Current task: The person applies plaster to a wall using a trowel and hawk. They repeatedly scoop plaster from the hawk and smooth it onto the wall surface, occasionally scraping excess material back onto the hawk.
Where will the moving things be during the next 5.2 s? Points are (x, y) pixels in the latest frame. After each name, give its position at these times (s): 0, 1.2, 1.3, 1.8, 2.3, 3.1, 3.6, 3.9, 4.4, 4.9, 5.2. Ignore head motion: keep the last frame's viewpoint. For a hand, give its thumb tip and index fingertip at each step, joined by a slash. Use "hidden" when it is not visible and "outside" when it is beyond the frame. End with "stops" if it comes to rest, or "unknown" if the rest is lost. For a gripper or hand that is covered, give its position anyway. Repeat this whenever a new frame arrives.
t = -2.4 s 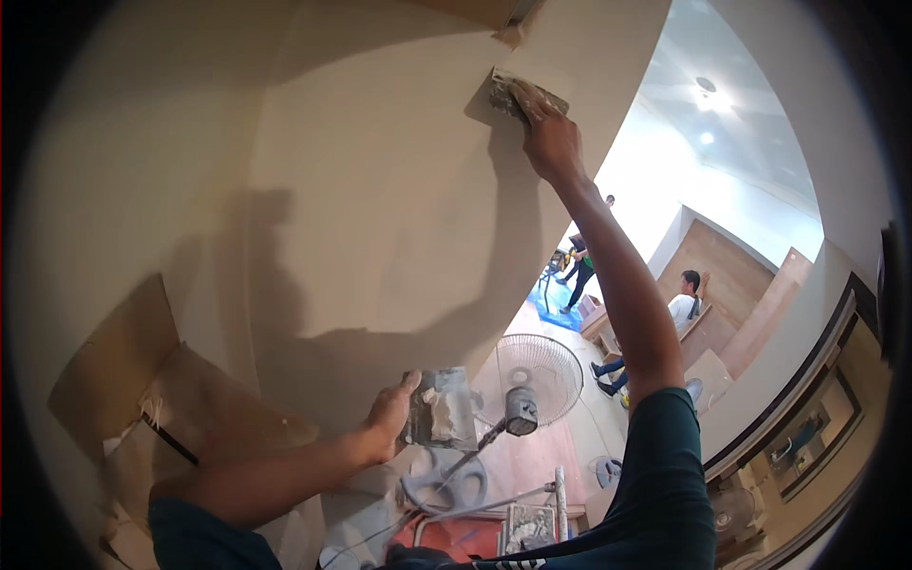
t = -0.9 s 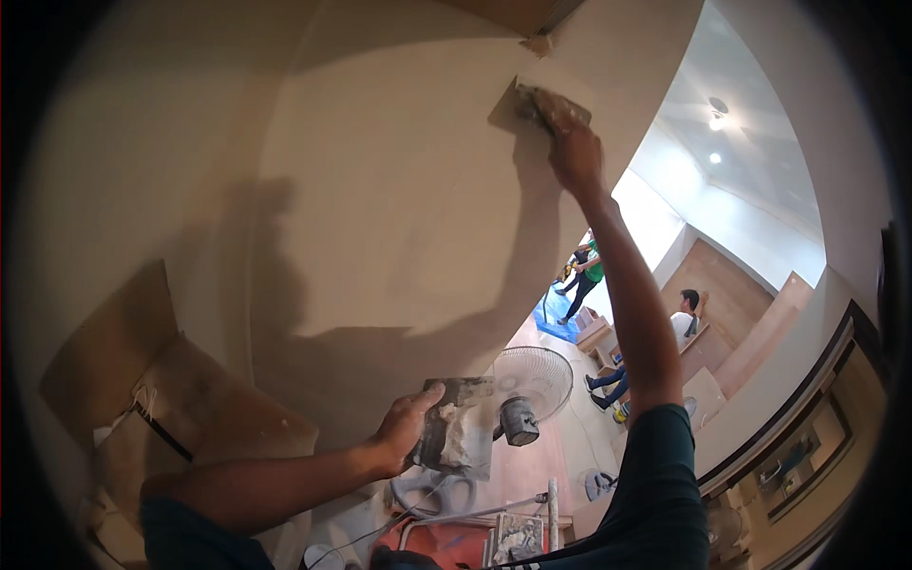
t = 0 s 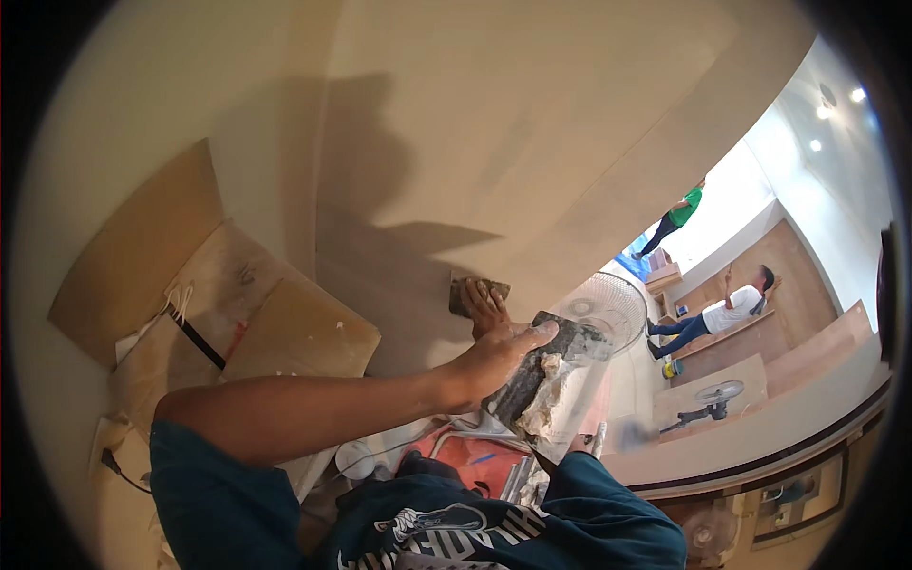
small plaster scraper blade: (477, 296) (542, 210) (518, 244) (585, 192) (649, 13) outside outside outside outside (517, 126) (465, 216)
wide metal hawk blade with plaster: (549, 382) (544, 373) (543, 375) (541, 363) (542, 362) (546, 361) (545, 363) (546, 363) (539, 366) (556, 376) (556, 382)
left hand: (547, 323)/(559, 348) (545, 328)/(550, 349) (544, 328)/(551, 351) (543, 313)/(549, 337) (538, 308)/(548, 326) (543, 305)/(556, 327) (542, 304)/(557, 330) (542, 305)/(555, 332) (536, 308)/(550, 336) (552, 326)/(567, 350) (557, 320)/(563, 360)
right hand: (484, 311)/(466, 292) (547, 235)/(533, 199) (521, 267)/(508, 235) (603, 221)/(589, 183) (664, 35)/outside (682, 8)/outside (681, 5)/outside outside (657, 17)/outside (525, 151)/(505, 111) (472, 231)/(450, 203)

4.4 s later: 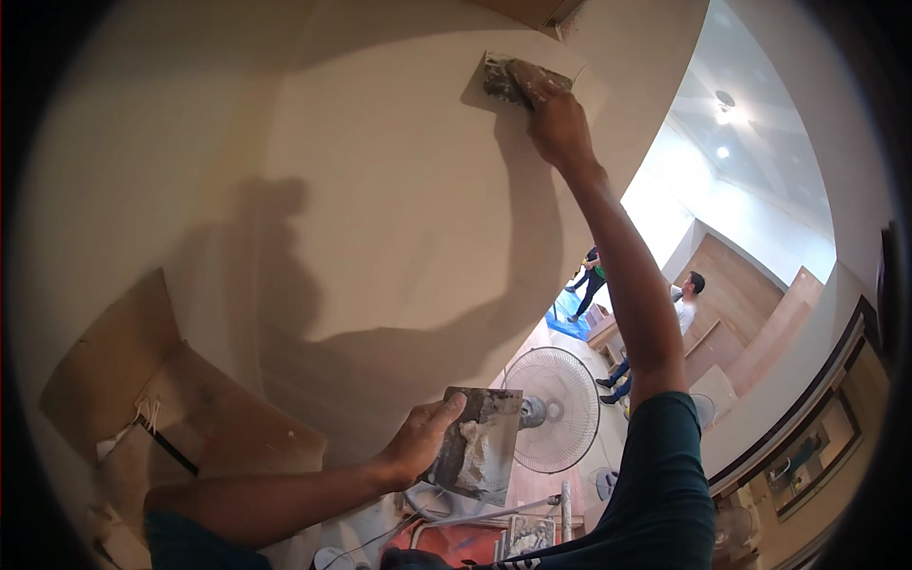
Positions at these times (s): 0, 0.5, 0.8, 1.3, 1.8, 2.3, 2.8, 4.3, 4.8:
small plaster scraper blade: (523, 81) (430, 237) (397, 322) (436, 391) (586, 89) (533, 131) (418, 351) (391, 350) (393, 353)
wide metal hawk blade with plaster: (475, 442) (493, 448) (493, 452) (499, 445) (468, 424) (474, 434) (497, 470) stops
left hand: (462, 394)/(481, 415) (479, 407)/(500, 424) (482, 401)/(497, 433) (478, 397)/(499, 413) (451, 384)/(466, 403) (462, 392)/(473, 410) (499, 425)/(513, 450) stops
right hand: (541, 107)/(516, 68) (440, 257)/(419, 225) (406, 335)/(382, 312) (449, 395)/(425, 381) (599, 115)/(579, 76) (553, 160)/(524, 121) (429, 368)/(410, 351) (406, 361)/(407, 304) (407, 362)/(400, 339)

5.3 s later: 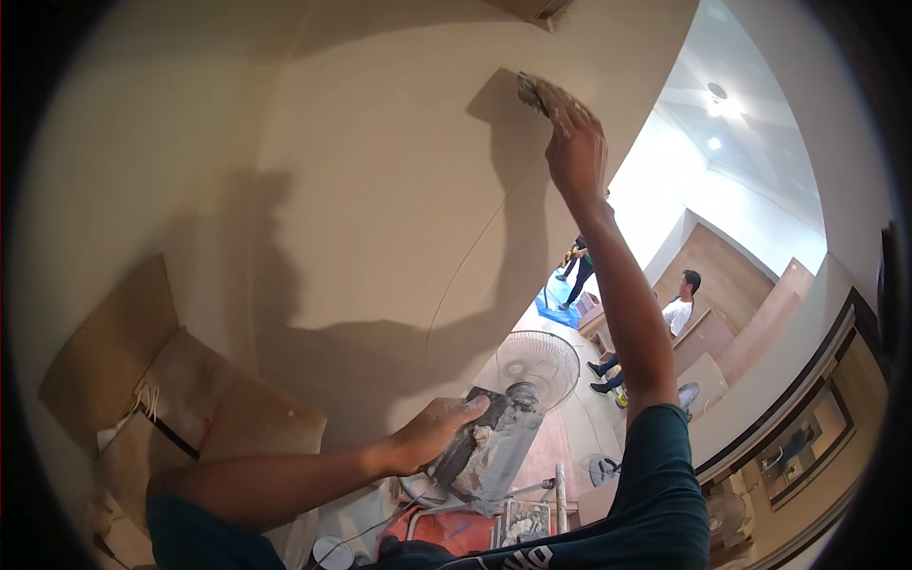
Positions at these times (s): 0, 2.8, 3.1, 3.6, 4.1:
small plaster scraper blade: (546, 97) (597, 147) (622, 81) (474, 250) (442, 392)
wide metal hawk blade with plaster: (486, 447) (473, 431) (477, 431) (480, 448) (497, 475)
left hand: (483, 398)/(492, 428) (467, 389)/(478, 410) (473, 388)/(486, 411) (471, 404)/(481, 421) (499, 429)/(507, 446)
right hand: (562, 123)/(540, 88) (609, 165)/(593, 128) (633, 107)/(619, 72) (490, 268)/(466, 239) (445, 403)/(427, 389)

